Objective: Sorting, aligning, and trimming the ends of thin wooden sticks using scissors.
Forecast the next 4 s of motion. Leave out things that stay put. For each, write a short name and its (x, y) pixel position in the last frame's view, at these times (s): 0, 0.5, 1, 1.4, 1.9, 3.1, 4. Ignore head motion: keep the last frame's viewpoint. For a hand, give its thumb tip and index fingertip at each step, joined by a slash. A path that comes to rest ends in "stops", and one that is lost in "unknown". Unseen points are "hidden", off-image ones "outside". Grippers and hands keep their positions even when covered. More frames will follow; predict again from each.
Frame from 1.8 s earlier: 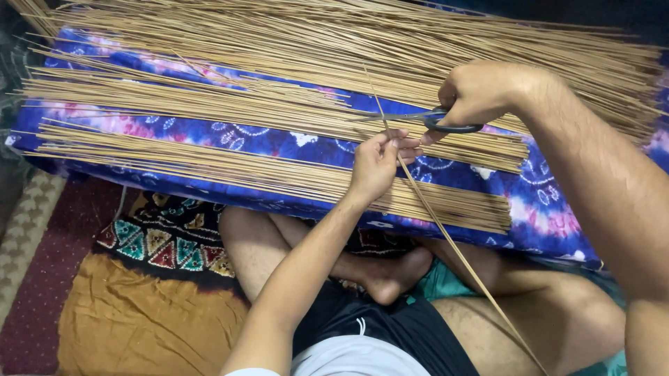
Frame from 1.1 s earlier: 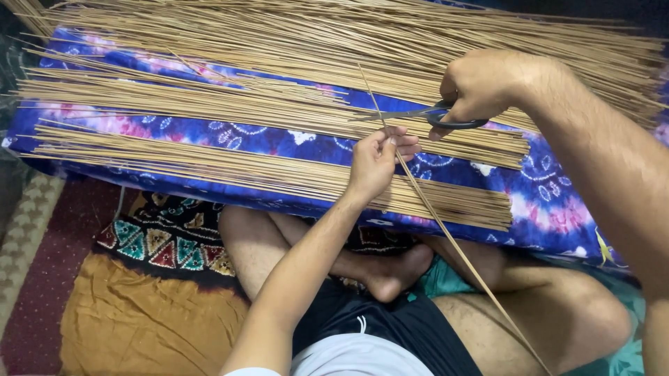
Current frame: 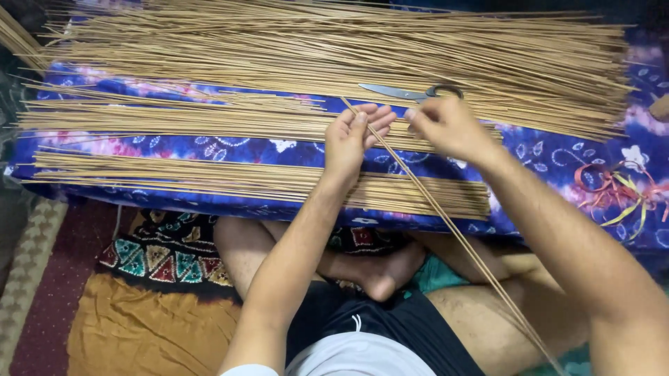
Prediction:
pair of thin wooden sticks: (460, 238) (466, 170) (459, 180) (415, 165) (340, 152) (276, 156) hidden
left hand: (360, 115)/(372, 107) (286, 101)/(235, 95) (381, 167)/(380, 165) (376, 166)/(374, 161) (338, 153)/(337, 153) (354, 172)/(354, 162) (361, 181)/(364, 160)
right hand: (412, 118)/(413, 127) (431, 159)/(428, 169) (416, 174)/(410, 174) (436, 172)/(439, 174) (460, 169)/(464, 173) (490, 192)/(490, 182) (464, 219)/(496, 176)

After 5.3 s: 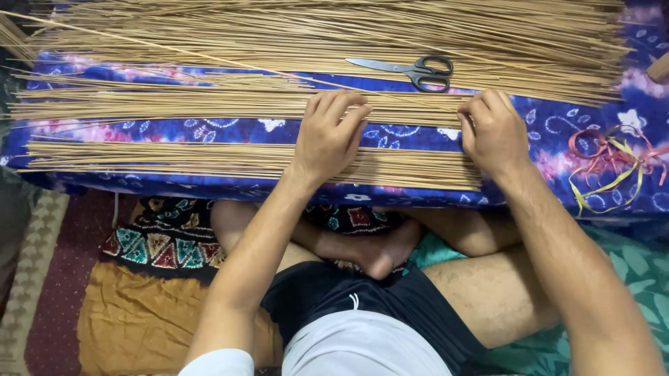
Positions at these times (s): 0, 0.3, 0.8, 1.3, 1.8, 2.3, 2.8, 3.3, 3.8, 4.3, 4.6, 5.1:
pair of thin wooden sticks: (235, 66) (250, 140) (248, 137) (250, 144) (263, 135) (265, 135) (294, 155) (291, 155) (289, 154) (296, 145) (322, 125) (350, 141)
left hand: (365, 118)/(370, 110) (373, 134)/(377, 119) (356, 147)/(357, 140) (353, 161)/(354, 150) (351, 151)/(352, 145) (339, 150)/(345, 147) (361, 151)/(351, 164) (373, 152)/(362, 162) (374, 153)/(364, 163) (390, 155)/(386, 155) (345, 132)/(343, 126) (380, 149)/(370, 149)
right hand: (461, 114)/(464, 112) (462, 137)/(462, 136) (459, 149)/(458, 144) (458, 158)/(458, 153) (465, 166)/(459, 161) (482, 160)/(473, 148) (504, 142)/(516, 120) (494, 145)/(515, 121) (498, 145)/(545, 118) (421, 162)/(421, 161) (464, 156)/(461, 155) (416, 167)/(416, 166)

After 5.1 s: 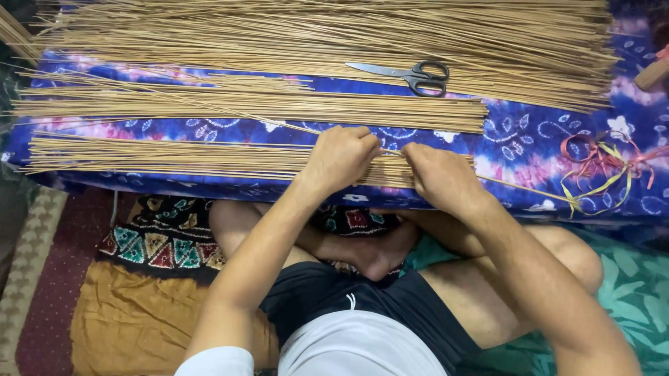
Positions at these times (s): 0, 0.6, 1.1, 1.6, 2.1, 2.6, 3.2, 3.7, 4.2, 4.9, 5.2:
black-handled scissors: (408, 75) (408, 75) (408, 75) (408, 75) (408, 75) (408, 75) (410, 77) (414, 77) (415, 88) (390, 105) (394, 103)
pair of thin wooden sticks: (350, 140) (425, 163) (447, 170) (487, 184) (458, 218) (451, 215) (442, 222) (435, 210) (441, 215) stops
left hand: (379, 148)/(369, 148) (388, 150)/(379, 154) (369, 141)/(365, 137) (357, 137)/(361, 124) (394, 164)/(402, 136) (373, 126)/(380, 103) (363, 122)/(375, 108) (368, 122)/(374, 104) (373, 118)/(381, 104) (374, 125)/(387, 111) (376, 125)/(387, 113)
right hand: (414, 166)/(414, 165) (407, 170)/(405, 165) (424, 169)/(423, 167) (458, 181)/(450, 173) (422, 189)/(397, 161) (423, 177)/(398, 155) (445, 95)/(444, 86) (441, 92)/(442, 78) (414, 110)/(450, 104) (415, 112)/(423, 105) (415, 109)/(427, 93)

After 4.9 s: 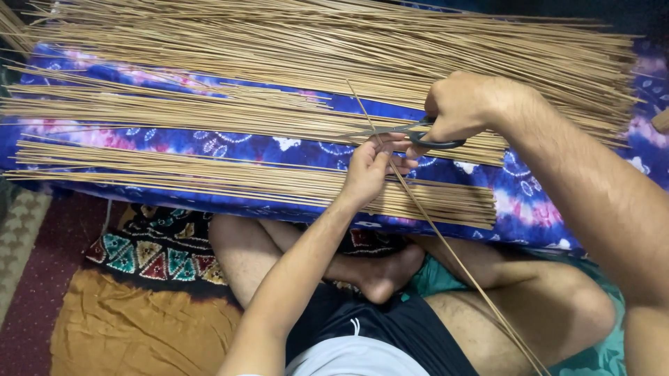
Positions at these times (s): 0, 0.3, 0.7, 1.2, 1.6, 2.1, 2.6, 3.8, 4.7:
black-handled scissors: (408, 131) (412, 130) (413, 125) (423, 89) (418, 96) stops
pair of thin wooden sticks: (447, 245) (446, 247) (453, 256) (449, 253) (464, 247) (488, 203) (473, 186) (335, 157) (271, 159)
left hand: (387, 147)/(402, 135) (390, 148)/(402, 137) (390, 147)/(400, 137) (387, 146)/(397, 138) (376, 127)/(385, 118) (295, 101)/(249, 86) (369, 163)/(368, 166) (388, 171)/(387, 169) (340, 175)/(340, 171)
right hand: (434, 142)/(441, 134) (435, 139)/(447, 123) (438, 134)/(445, 125) (449, 110)/(448, 87) (414, 134)/(414, 146) (423, 174)/(419, 189) (420, 176)/(421, 180) (428, 183)/(430, 184) (482, 200)/(481, 194)

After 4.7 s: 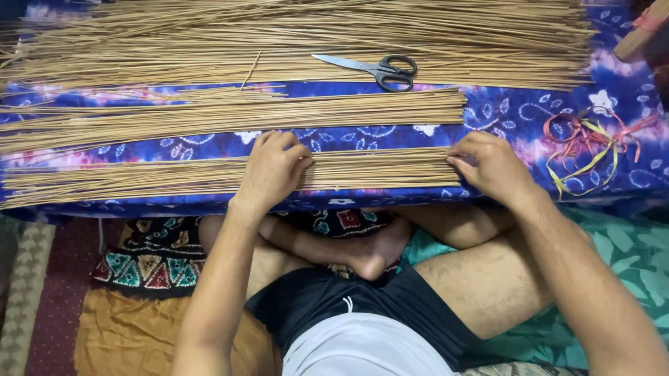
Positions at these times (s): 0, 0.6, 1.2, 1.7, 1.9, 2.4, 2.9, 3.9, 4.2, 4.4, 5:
left hand: (307, 163)/(305, 159) (309, 170)/(308, 151) (306, 173)/(303, 155) (308, 172)/(305, 157) (309, 172)/(306, 158) (308, 171)/(306, 157) (308, 166)/(303, 149) (307, 167)/(304, 156) (306, 165)/(304, 155) (308, 158)/(305, 147) (316, 141)/(317, 124)
right hand: (453, 164)/(452, 158) (435, 188)/(461, 143) (434, 179)/(465, 135) (428, 168)/(431, 164) (421, 171)/(424, 165) (418, 160)/(430, 161) (459, 145)/(458, 132) (466, 159)/(459, 151) (457, 141)/(454, 132) (431, 130)/(430, 122) (437, 123)/(436, 122)

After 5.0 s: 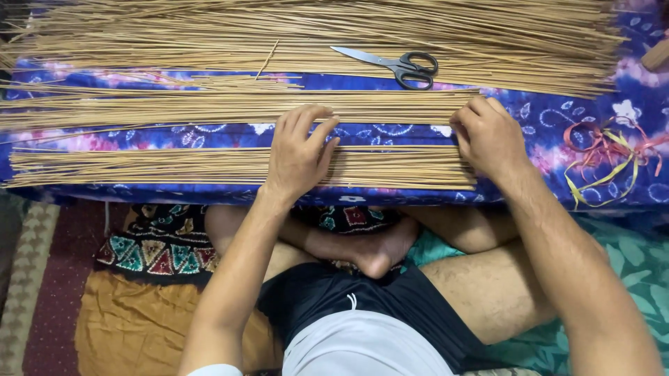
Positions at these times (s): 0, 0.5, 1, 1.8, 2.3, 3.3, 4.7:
pair of thin wooden sticks: (246, 122) (246, 128) (240, 147) (241, 145) (246, 136) (253, 136) (258, 146)
left hand: (336, 136)/(338, 119) (327, 130)/(332, 132) (321, 168)/(318, 162) (325, 155)/(325, 150) (329, 150)/(327, 143) (319, 142)/(324, 138) (342, 152)/(343, 163)
right hand: (458, 125)/(457, 124) (459, 142)/(459, 138) (461, 161)/(461, 156) (461, 158)/(460, 154) (462, 150)/(462, 147) (471, 144)/(475, 129) (484, 132)/(483, 106)

